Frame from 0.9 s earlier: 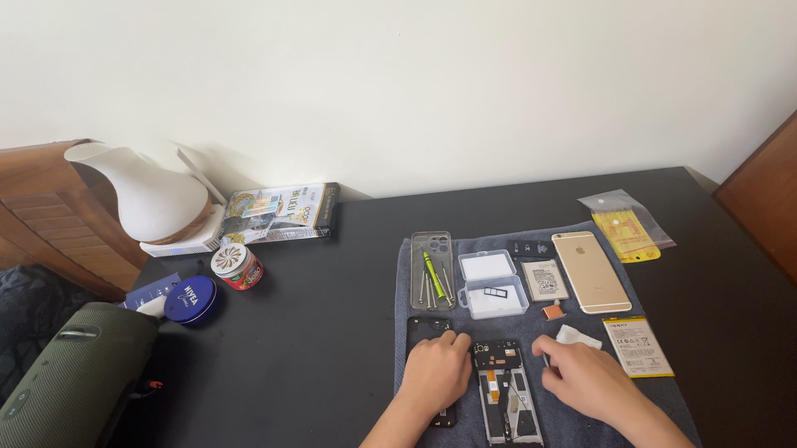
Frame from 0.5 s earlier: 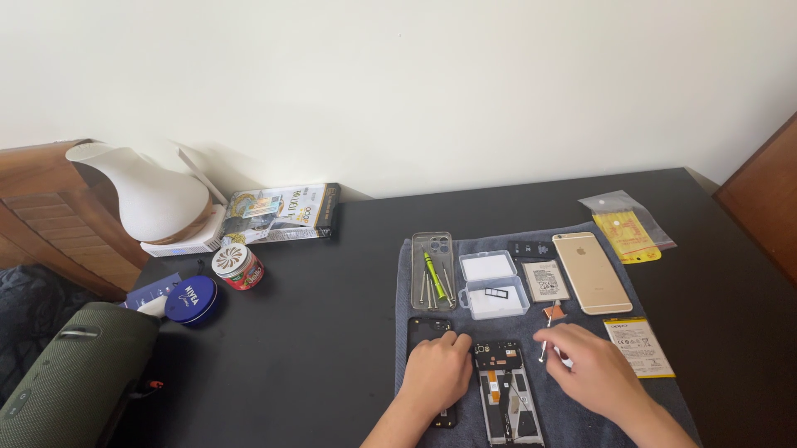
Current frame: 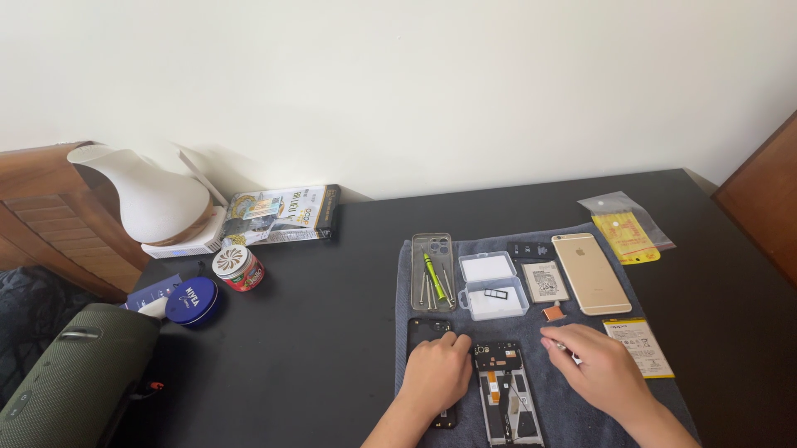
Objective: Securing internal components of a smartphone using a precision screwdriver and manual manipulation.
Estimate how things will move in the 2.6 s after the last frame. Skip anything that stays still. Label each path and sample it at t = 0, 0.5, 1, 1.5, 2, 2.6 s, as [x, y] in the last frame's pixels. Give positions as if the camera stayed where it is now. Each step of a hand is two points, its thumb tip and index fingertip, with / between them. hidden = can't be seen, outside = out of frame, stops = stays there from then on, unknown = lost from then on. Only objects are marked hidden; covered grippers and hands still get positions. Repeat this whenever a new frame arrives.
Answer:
silver precision screwdriver: [564, 350] [562, 346] [543, 334] [550, 332] hidden hidden
right hand: [550, 347]/[542, 335] [554, 347]/[553, 348] [557, 344]/[540, 328] [550, 346]/[552, 342] [562, 347]/[565, 352] [536, 363]/[529, 353]

